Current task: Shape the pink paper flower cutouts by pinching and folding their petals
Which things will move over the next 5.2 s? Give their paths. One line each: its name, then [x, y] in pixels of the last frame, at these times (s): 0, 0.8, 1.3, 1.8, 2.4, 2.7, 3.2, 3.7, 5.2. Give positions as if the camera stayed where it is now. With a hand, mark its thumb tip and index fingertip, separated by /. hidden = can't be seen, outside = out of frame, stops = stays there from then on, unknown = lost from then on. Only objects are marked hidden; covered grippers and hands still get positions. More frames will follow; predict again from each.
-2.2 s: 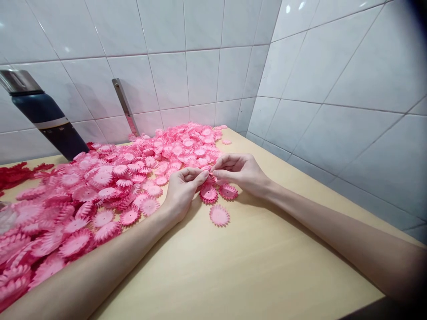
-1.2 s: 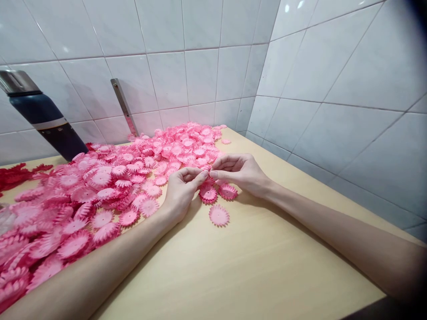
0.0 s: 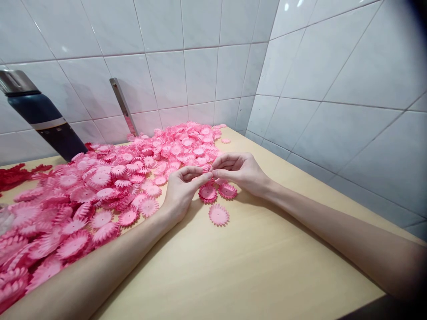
small pink paper flower cutout: [208, 169] [203, 171] [207, 171] [208, 174] [208, 171] [206, 172] [217, 169] [210, 175] [210, 173]
left hand: [213, 174]/[207, 174] [205, 175]/[196, 177] [212, 174]/[209, 178] [210, 177]/[208, 177] [207, 174]/[205, 175] [206, 172]/[203, 172] [194, 168]/[194, 170] [206, 176]/[207, 178] [210, 167]/[209, 170]
right hand: [213, 174]/[213, 170] [208, 176]/[213, 172] [214, 174]/[211, 176] [214, 177]/[217, 184] [211, 174]/[217, 183] [209, 173]/[209, 179] [216, 163]/[218, 175] [214, 169]/[219, 181] [218, 177]/[215, 183]

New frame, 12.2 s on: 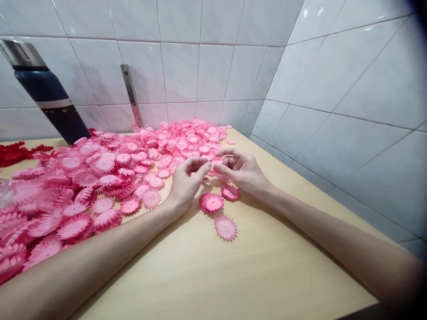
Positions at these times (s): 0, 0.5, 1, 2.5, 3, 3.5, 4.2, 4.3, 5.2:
small pink paper flower cutout: [213, 167] [214, 172] [209, 167] [233, 163] [224, 164] [222, 169] [217, 170] [212, 169] [215, 158]
left hand: [214, 164]/[211, 162] [216, 169]/[213, 163] [209, 166]/[204, 165] [196, 163]/[195, 156] [205, 165]/[204, 159] [223, 173]/[219, 163] [218, 170]/[211, 163] [216, 169]/[209, 163] [205, 164]/[197, 162]
right hand: [214, 168]/[216, 158] [213, 167]/[224, 164] [213, 175]/[213, 158] [237, 153]/[238, 159] [220, 164]/[219, 158] [218, 166]/[224, 164] [220, 165]/[215, 167] [217, 171]/[212, 163] [216, 158]/[229, 156]

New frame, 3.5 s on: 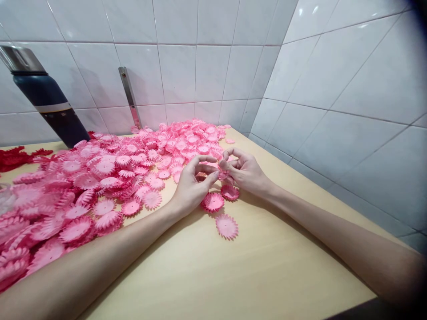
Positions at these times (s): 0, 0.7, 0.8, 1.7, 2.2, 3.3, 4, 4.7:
small pink paper flower cutout: [222, 169] [217, 170] [212, 168] [215, 158] [243, 150] hidden hidden hidden
small deep pink flower cutout: [230, 192] [230, 192] [230, 192] [230, 192] [230, 192] [225, 170] [218, 164] [217, 163]
left hand: [222, 172]/[219, 163] [218, 170]/[210, 163] [216, 169]/[208, 163] [204, 164]/[197, 163] [195, 163]/[193, 162] [206, 162]/[199, 153] [214, 167]/[211, 160] [218, 165]/[210, 158]
right hand: [218, 166]/[224, 163] [220, 165]/[215, 167] [217, 171]/[212, 163] [216, 158]/[228, 156] [240, 147]/[251, 145] [224, 165]/[224, 164] [225, 162]/[225, 156] [224, 162]/[226, 156]

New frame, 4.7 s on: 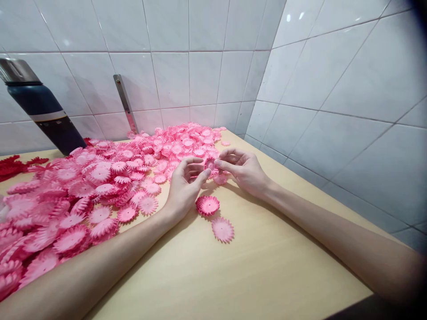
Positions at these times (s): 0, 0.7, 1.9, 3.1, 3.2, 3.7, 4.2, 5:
left hand: [212, 169]/[204, 162] [206, 171]/[199, 164] [207, 172]/[200, 165] [216, 173]/[206, 163] [216, 173]/[207, 164] [216, 175]/[207, 168] [216, 178]/[214, 165] [218, 174]/[212, 165]
right hand: [218, 165]/[220, 159] [218, 163]/[218, 158] [217, 163]/[214, 170] [213, 171]/[206, 172] [213, 172]/[206, 170] [219, 159]/[210, 173] [214, 169]/[213, 173] [217, 171]/[218, 172]

